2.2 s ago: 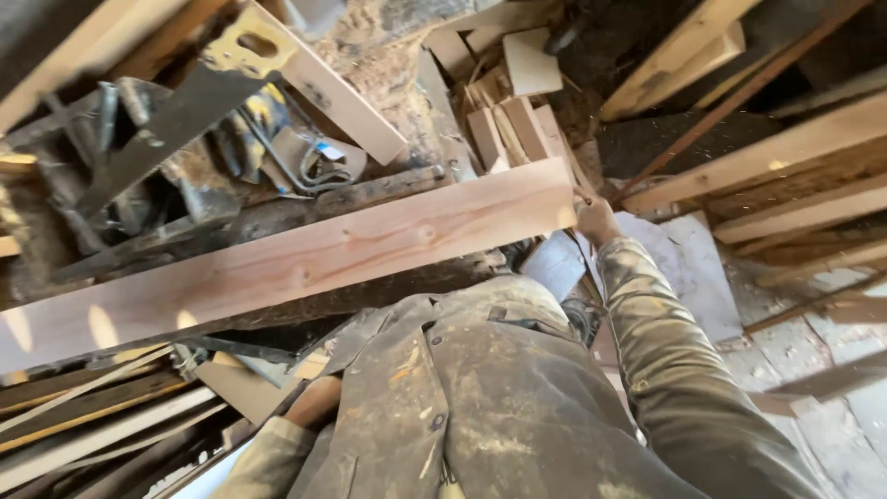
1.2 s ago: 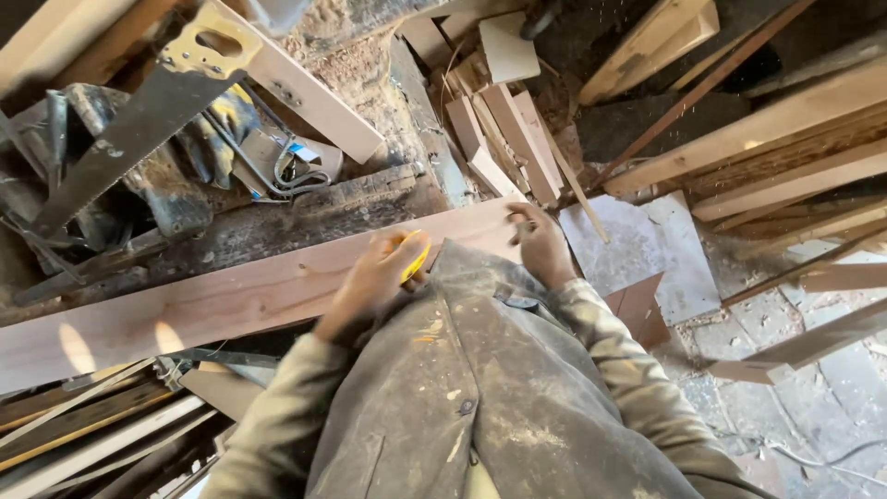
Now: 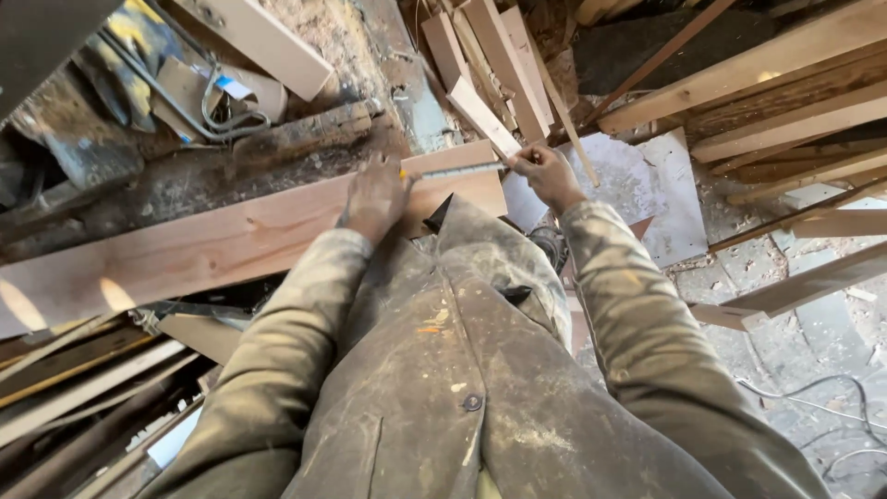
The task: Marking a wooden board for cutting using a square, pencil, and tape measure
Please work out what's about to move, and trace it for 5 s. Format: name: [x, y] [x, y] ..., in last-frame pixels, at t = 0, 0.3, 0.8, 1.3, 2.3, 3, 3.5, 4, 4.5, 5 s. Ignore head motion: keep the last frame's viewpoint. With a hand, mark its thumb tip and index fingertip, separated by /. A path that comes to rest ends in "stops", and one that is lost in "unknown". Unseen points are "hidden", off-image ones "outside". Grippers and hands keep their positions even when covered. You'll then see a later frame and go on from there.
yellow tape measure: [405, 175] [402, 183] [405, 181] [405, 181] [407, 183] [406, 183] [406, 183] [406, 182] [415, 185] [297, 206]
red pencil: hidden hidden [526, 168] [544, 143] [530, 152] [530, 152] [531, 150] [533, 152] [569, 157] [566, 162]
left hand: [414, 176]/[397, 174] [405, 175]/[391, 174] [403, 179]/[390, 176] [402, 181]/[391, 176] [402, 182]/[392, 179] [402, 183]/[393, 180] [404, 182]/[393, 179] [403, 180]/[392, 177] [413, 186]/[411, 185] [293, 202]/[291, 199]
right hand: [506, 163]/[512, 164] [495, 156]/[501, 157] [575, 126]/[530, 155] [521, 141]/[521, 141] [494, 157]/[493, 152] [493, 157]/[493, 152] [495, 156]/[495, 152] [497, 155]/[497, 151] [528, 147]/[526, 141] [526, 154]/[522, 147]

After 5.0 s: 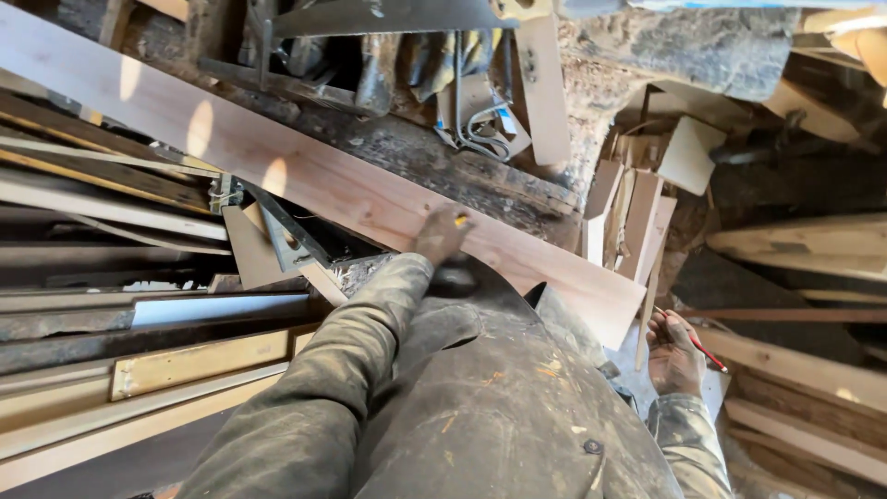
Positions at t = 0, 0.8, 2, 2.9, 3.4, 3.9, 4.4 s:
yellow tape measure: [459, 220] [353, 67] hidden hidden hidden hidden hidden
red pencil: [701, 349] [678, 338] [669, 385] [684, 380] [687, 356] [677, 326] [656, 312]
left hand: [475, 220]/[471, 216] [262, 54]/[262, 53] [568, 340]/[596, 331] [569, 342]/[605, 340] stops
right hand: [671, 320]/[669, 313] [647, 312]/[647, 307] [644, 364]/[643, 360] [653, 359]/[652, 355] [673, 341]/[669, 337] [678, 319]/[667, 312] [656, 316]/[650, 312]

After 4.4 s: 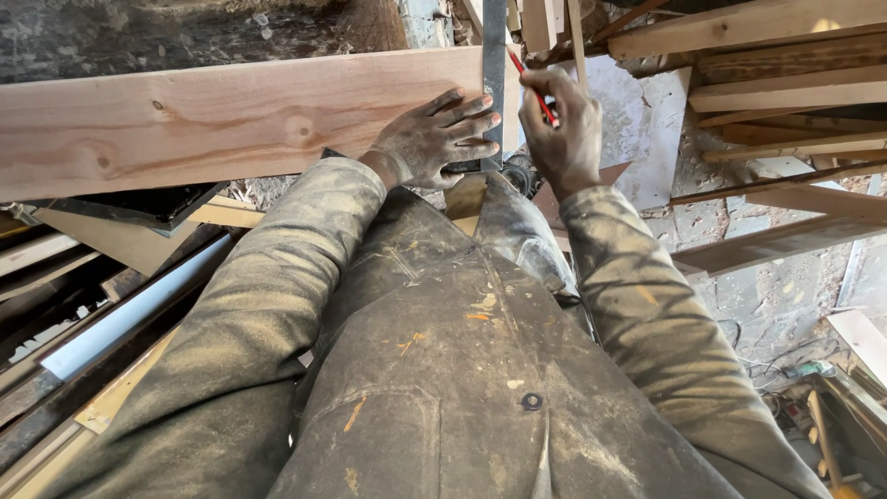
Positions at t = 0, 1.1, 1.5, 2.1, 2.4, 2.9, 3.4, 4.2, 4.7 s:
long pale wooden board: [83, 137] [83, 137] [73, 139] [0, 149] outside [25, 120] [69, 103] [74, 82] [74, 82]
red pencil: [532, 86] [542, 187] hidden hidden hidden hidden hidden [622, 139] [559, 204]
metal try square: [493, 83] [495, 76] [490, 62] [477, 146] [490, 125] [499, 70] [521, 33] [528, 3] [525, 17]
left hand: [454, 182]/[495, 150] [462, 174]/[498, 149] [476, 179]/[501, 152] [474, 244]/[490, 213] [484, 226]/[498, 187] [483, 184]/[511, 155] [482, 155]/[523, 135] [476, 143]/[518, 132] [475, 146]/[521, 139]
right hand: [533, 93]/[525, 91] [538, 180]/[527, 175] [520, 104]/[514, 104] [511, 125]/[511, 145] [515, 102]/[512, 123] [515, 90]/[508, 126] [523, 73]/[510, 103] [647, 135]/[608, 114] [557, 197]/[542, 202]

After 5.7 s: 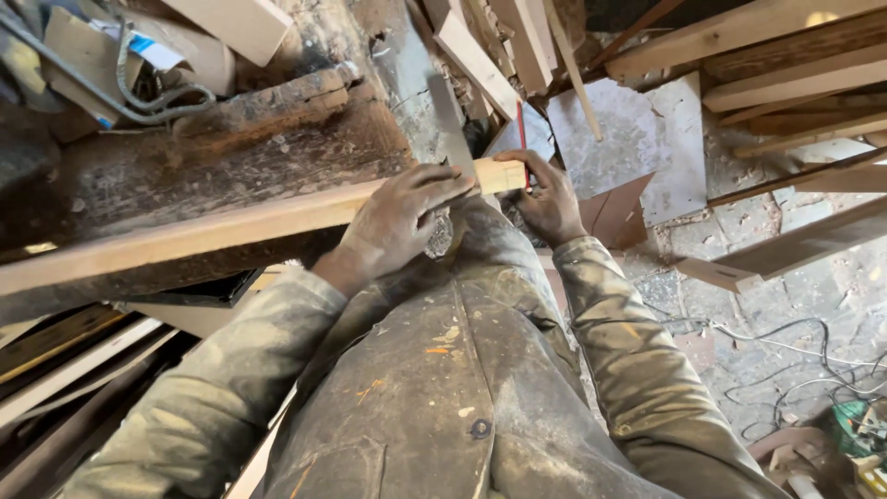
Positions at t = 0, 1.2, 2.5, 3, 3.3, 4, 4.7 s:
long pale wooden board: [125, 249] [171, 238] [171, 238] [171, 238] [171, 238] [171, 238] [148, 240]
red pencil: [523, 139] [582, 161] [520, 138] [534, 175] [525, 154] [538, 70] hidden
metal try square: [452, 139] [477, 107] [488, 152] [491, 156] [492, 158] [492, 163] [434, 182]
left hand: [429, 215]/[471, 183] [423, 69]/[432, 39] [457, 108]/[467, 92] [460, 112]/[466, 96] [465, 108]/[468, 95] [462, 117]/[469, 101] [397, 160]/[395, 142]
right hand: [492, 183]/[497, 154] [574, 154]/[563, 155] [525, 154]/[520, 130] [544, 187]/[533, 171] [528, 168]/[517, 156] [539, 70]/[526, 64] [508, 151]/[497, 172]

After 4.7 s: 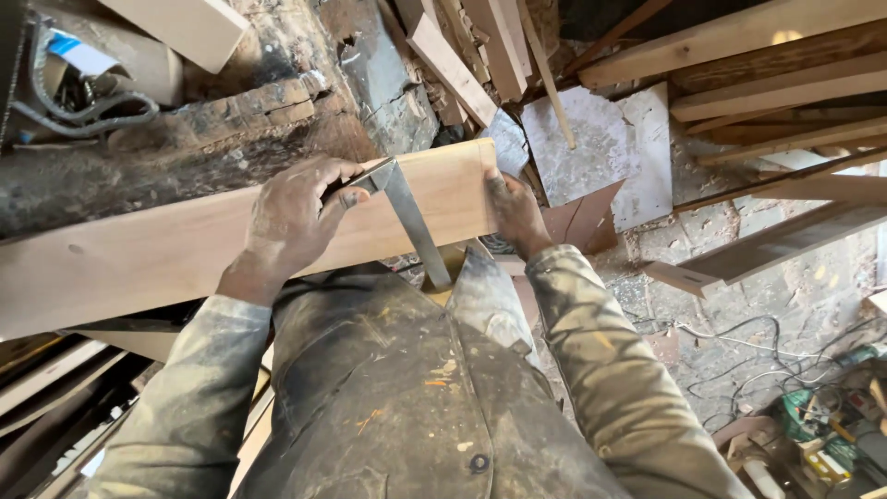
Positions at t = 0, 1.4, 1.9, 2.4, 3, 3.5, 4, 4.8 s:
long pale wooden board: [83, 270] [113, 272] [123, 266] [140, 254] [122, 254] [122, 254] [122, 254] outside
red pencil: hidden hidden hidden hidden [569, 187] [555, 248] [643, 115] hidden
metal try square: [407, 211] [489, 265] [503, 252] [494, 232] [495, 223] [499, 224] [509, 240] [445, 260]
left hand: [367, 188]/[364, 168] [465, 244]/[464, 231] [459, 204]/[460, 189] [446, 181]/[457, 167] [452, 177]/[460, 163] [455, 172]/[463, 165] [449, 183]/[468, 160] [340, 224]/[343, 211]
right hand: [484, 174]/[473, 194] [487, 160]/[494, 175] [501, 150]/[493, 171] [512, 144]/[501, 171] [616, 213]/[572, 186] [543, 287]/[540, 248] [648, 132]/[632, 108] [532, 187]/[510, 195]

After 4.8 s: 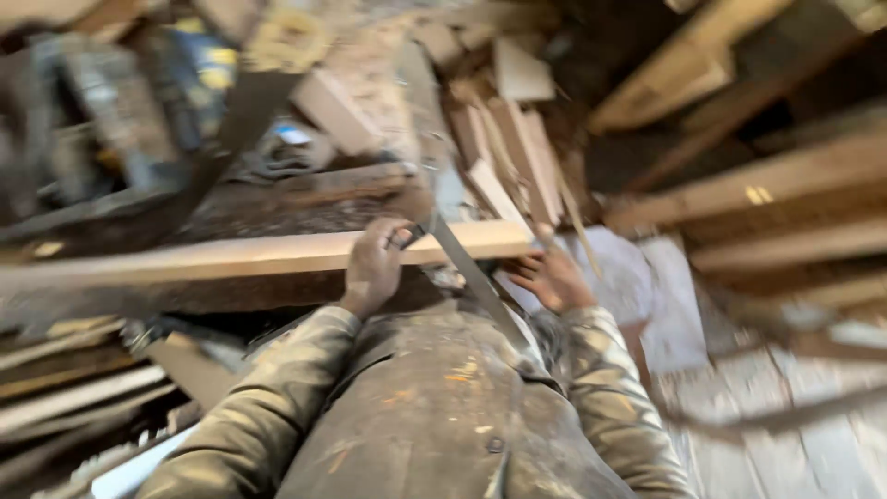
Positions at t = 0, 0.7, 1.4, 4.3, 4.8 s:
long pale wooden board: [180, 263] [173, 264] [200, 266] stops
metal try square: [468, 270] [279, 289] outside outside outside
hand saw with yellow handle: [252, 114] [252, 114] [252, 114] [329, 219] [334, 223]
left hand: [405, 229]/[409, 224] [235, 295]/[237, 280] outside [273, 266]/[276, 278] [274, 258]/[271, 274]
right hand: [536, 239]/[522, 247] [505, 197]/[514, 213] [569, 268]/[573, 268] unknown

